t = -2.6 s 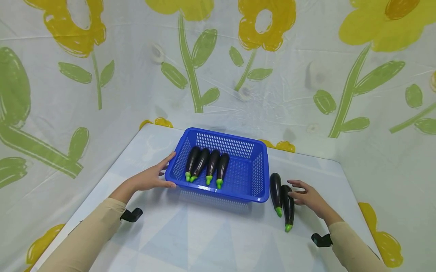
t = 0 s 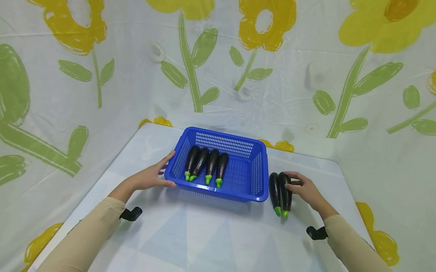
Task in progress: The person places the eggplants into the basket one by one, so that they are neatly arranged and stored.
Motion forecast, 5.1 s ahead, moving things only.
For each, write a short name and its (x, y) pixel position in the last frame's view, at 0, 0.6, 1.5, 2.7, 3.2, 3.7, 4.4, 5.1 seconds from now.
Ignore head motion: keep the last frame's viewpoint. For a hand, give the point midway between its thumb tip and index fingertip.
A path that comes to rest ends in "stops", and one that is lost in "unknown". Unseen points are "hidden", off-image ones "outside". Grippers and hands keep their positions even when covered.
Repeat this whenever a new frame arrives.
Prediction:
dark purple eggplant with green stem: (285, 193) (282, 184) (277, 174) (260, 162) (251, 158) (242, 156) (236, 163) (232, 170)
right hand: (284, 179) (281, 171) (276, 161) (259, 148) (250, 144) (241, 143) (233, 151) (231, 158)

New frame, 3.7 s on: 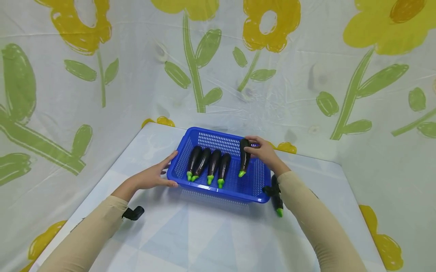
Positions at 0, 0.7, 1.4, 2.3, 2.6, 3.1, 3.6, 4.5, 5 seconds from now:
dark purple eggplant with green stem: (245, 157) (238, 164) (234, 170) stops
right hand: (243, 144) (236, 151) (233, 158) (237, 153) (238, 150) (242, 146) (252, 144) (272, 152) (277, 160)

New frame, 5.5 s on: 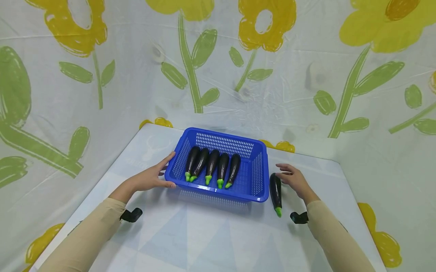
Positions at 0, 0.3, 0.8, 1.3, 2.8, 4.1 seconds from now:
dark purple eggplant with green stem: (276, 193) (276, 193) (276, 194) (275, 194) (277, 181) (270, 166)
right hand: (276, 170) (276, 175) (274, 178) (273, 179) (276, 166) (269, 151)

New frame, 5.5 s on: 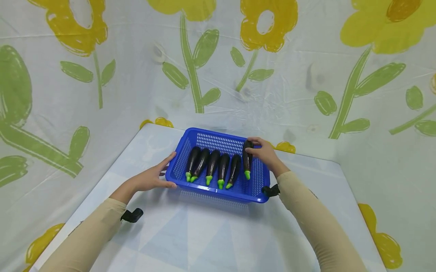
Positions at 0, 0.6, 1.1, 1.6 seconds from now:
dark purple eggplant with green stem: (248, 159) (244, 165) (244, 168) (244, 171)
right hand: (246, 145) (241, 152) (241, 154) (241, 159)

